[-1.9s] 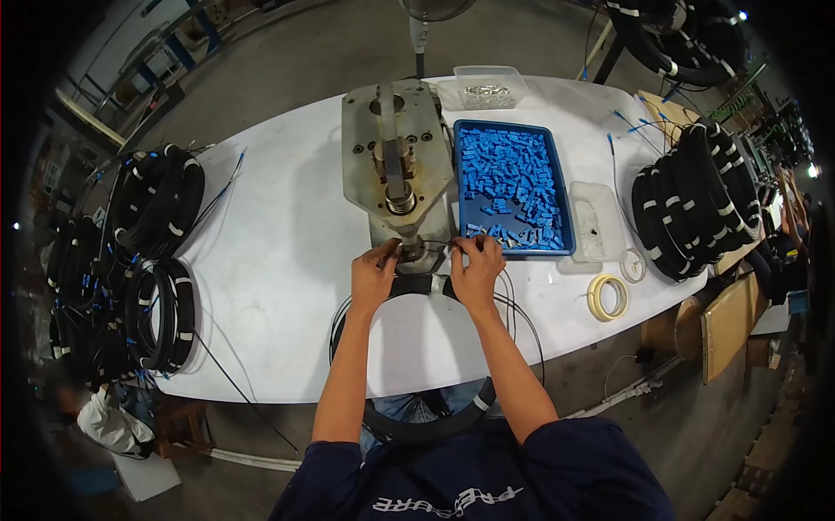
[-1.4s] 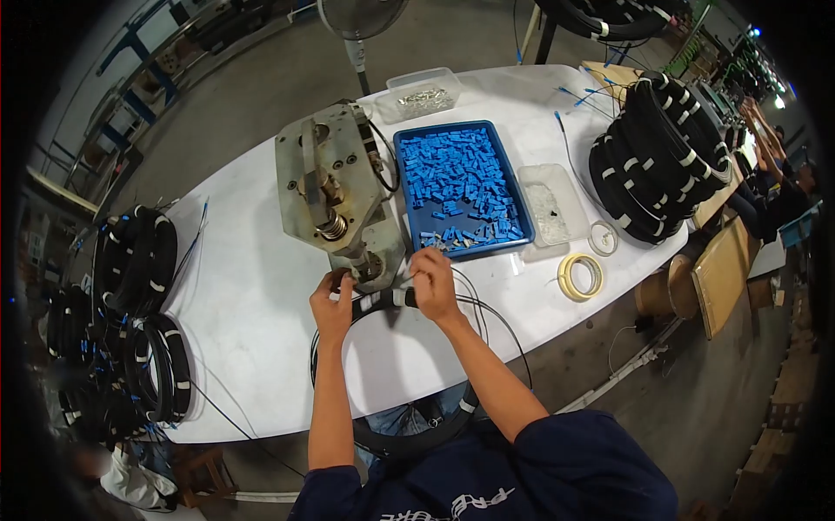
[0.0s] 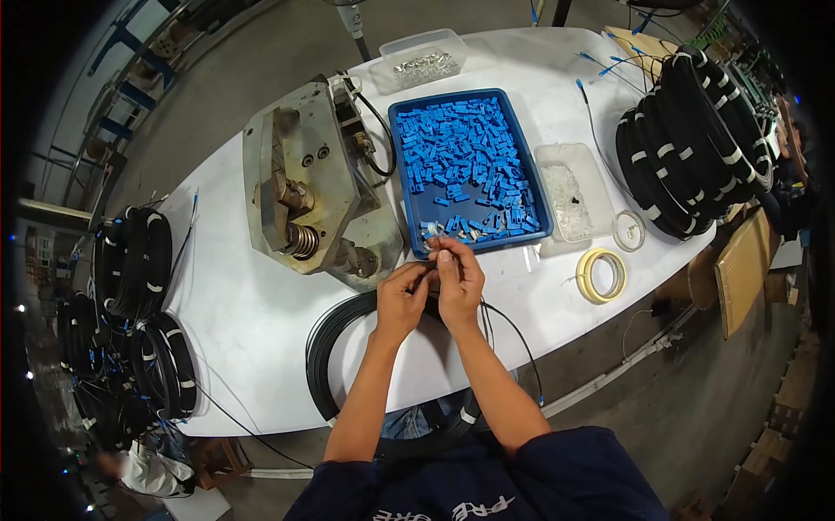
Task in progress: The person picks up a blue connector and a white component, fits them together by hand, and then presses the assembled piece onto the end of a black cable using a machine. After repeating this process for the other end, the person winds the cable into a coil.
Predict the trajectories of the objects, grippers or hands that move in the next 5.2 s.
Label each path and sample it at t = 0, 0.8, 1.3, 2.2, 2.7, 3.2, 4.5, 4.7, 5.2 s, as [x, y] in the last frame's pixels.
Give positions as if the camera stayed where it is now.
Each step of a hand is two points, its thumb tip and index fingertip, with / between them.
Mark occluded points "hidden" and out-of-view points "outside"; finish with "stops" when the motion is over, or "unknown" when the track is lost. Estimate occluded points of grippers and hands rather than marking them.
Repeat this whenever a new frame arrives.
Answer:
blue connector housing: hidden hidden hidden hidden hidden hidden [424, 246] [418, 258] [413, 265]
left hand: [427, 277]/[424, 258] [426, 263]/[429, 255] [426, 265]/[429, 253] [428, 261]/[430, 254] [426, 259]/[431, 253] [426, 263]/[432, 254] [414, 263]/[420, 255] [412, 264]/[420, 253] [411, 269]/[421, 259]
right hand: [442, 253]/[439, 239] [444, 251]/[431, 246] [438, 251]/[430, 245] [439, 251]/[430, 246] [437, 249]/[428, 238] [435, 252]/[432, 244] [429, 252]/[428, 236] [422, 262]/[424, 235] [415, 273]/[424, 241]

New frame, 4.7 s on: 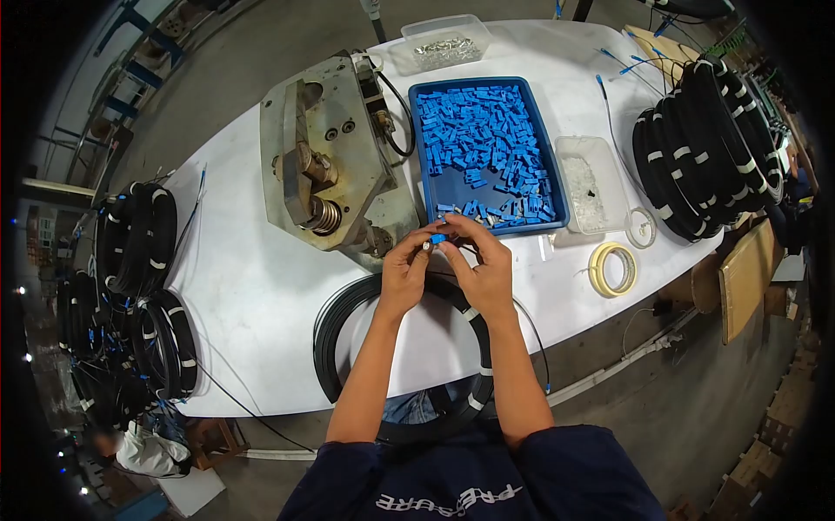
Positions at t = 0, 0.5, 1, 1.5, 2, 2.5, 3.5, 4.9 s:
left hand: [429, 246]/[438, 235] [428, 251]/[439, 242] [429, 254]/[439, 246] [436, 253]/[440, 248] [434, 257]/[442, 249] [434, 253]/[442, 254] [441, 255]/[448, 250] [439, 257]/[443, 258]
right hand: [443, 245]/[446, 217] [434, 255]/[446, 223] [437, 260]/[449, 225] [440, 263]/[452, 238] [439, 258]/[445, 240] [449, 251]/[457, 237] [452, 245]/[459, 237] [445, 253]/[443, 242]

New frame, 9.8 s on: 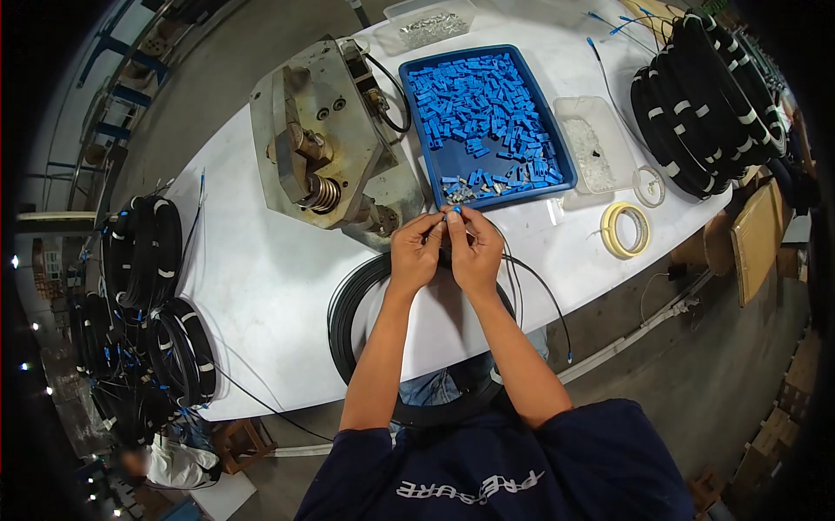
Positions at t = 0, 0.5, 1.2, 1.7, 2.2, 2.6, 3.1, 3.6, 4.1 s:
blue connector housing: [457, 210] [450, 212] [466, 211] [469, 213] [456, 216] [453, 215] [458, 218] [440, 235] [463, 219]
left hand: [441, 225]/[447, 215] [439, 225]/[445, 214] [446, 225]/[450, 219] [441, 225]/[449, 231] [444, 225]/[448, 233] [446, 223]/[452, 214] [447, 228]/[450, 214] [444, 229]/[447, 217] [449, 233]/[451, 224]
right hand: [452, 214]/[447, 208] [446, 217]/[449, 210] [463, 216]/[459, 205] [468, 217]/[459, 204] [461, 216]/[443, 212] [457, 220]/[455, 206] [460, 220]/[457, 213] [438, 236]/[446, 227] [457, 222]/[464, 215]

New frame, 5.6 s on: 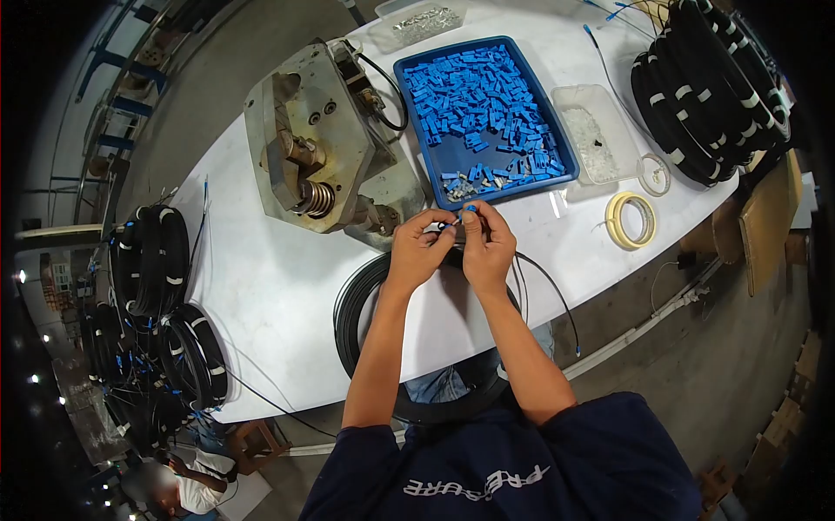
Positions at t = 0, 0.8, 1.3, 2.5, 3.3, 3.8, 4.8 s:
blue connector housing: [471, 208] [458, 214] [458, 212] [456, 209] [454, 206] [453, 208] [469, 207]
right hand: [464, 213]/[465, 207] [451, 219]/[457, 210] [452, 219]/[454, 208] [457, 210]/[457, 207] [453, 210]/[450, 207] [450, 212]/[446, 209] [472, 207]/[462, 197]

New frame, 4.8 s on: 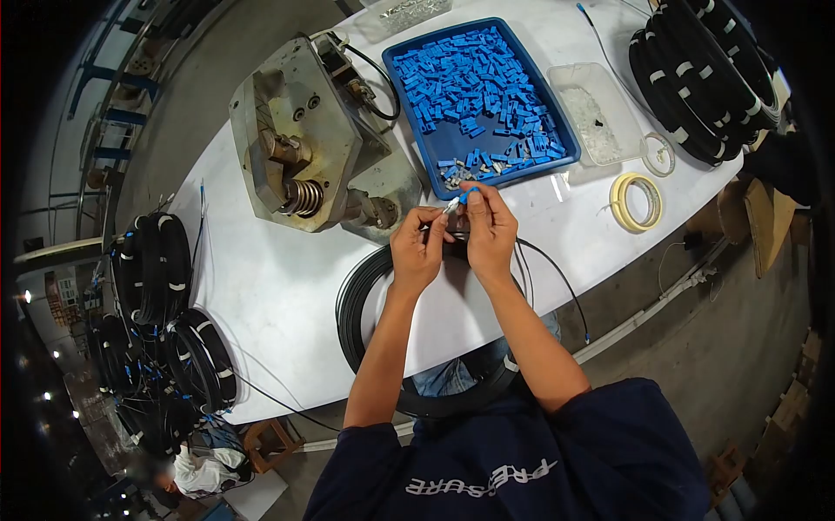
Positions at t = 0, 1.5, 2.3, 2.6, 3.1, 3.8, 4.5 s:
blue connector housing: [467, 195] [453, 202] [448, 202] [453, 208] [461, 223] [465, 229] [461, 224]
left hand: [445, 219]/[443, 215] [442, 217]/[442, 213] [439, 219]/[439, 217] [442, 219]/[443, 213] [447, 232]/[446, 228] [450, 235]/[454, 228] [445, 230]/[447, 221]
right hand: [470, 195]/[460, 185] [455, 198]/[445, 198] [447, 203]/[441, 203] [456, 208]/[450, 198] [464, 225]/[460, 218] [468, 233]/[465, 224] [459, 229]/[457, 222]

